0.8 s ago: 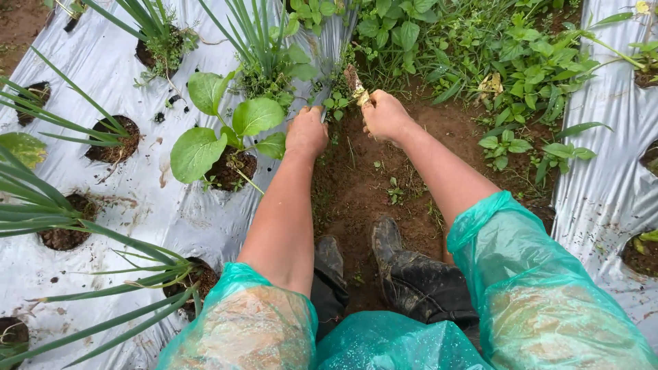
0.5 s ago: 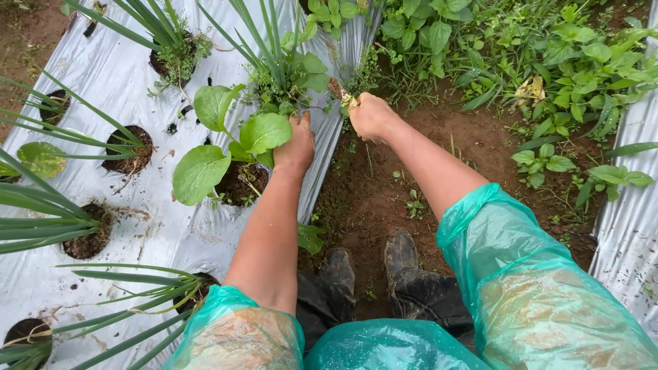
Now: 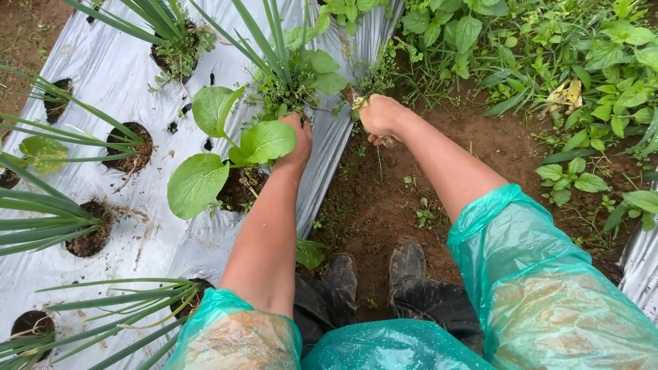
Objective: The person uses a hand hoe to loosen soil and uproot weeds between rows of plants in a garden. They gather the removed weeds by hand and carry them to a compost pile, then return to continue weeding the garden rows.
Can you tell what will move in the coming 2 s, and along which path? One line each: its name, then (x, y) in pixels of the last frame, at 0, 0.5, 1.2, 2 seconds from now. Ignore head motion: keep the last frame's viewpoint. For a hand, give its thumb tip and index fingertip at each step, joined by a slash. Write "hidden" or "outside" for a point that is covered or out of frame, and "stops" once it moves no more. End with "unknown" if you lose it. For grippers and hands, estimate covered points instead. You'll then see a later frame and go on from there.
small muddy hand hoe with wrapped handle: (356, 101) (344, 115) (326, 122) (332, 118)
left hand: (305, 122)/(298, 118) (296, 124)/(295, 120) (285, 112)/(269, 94) (295, 117)/(284, 112)
right hand: (366, 111)/(370, 114) (358, 122)/(358, 123) (340, 130)/(341, 129) (342, 127)/(343, 118)

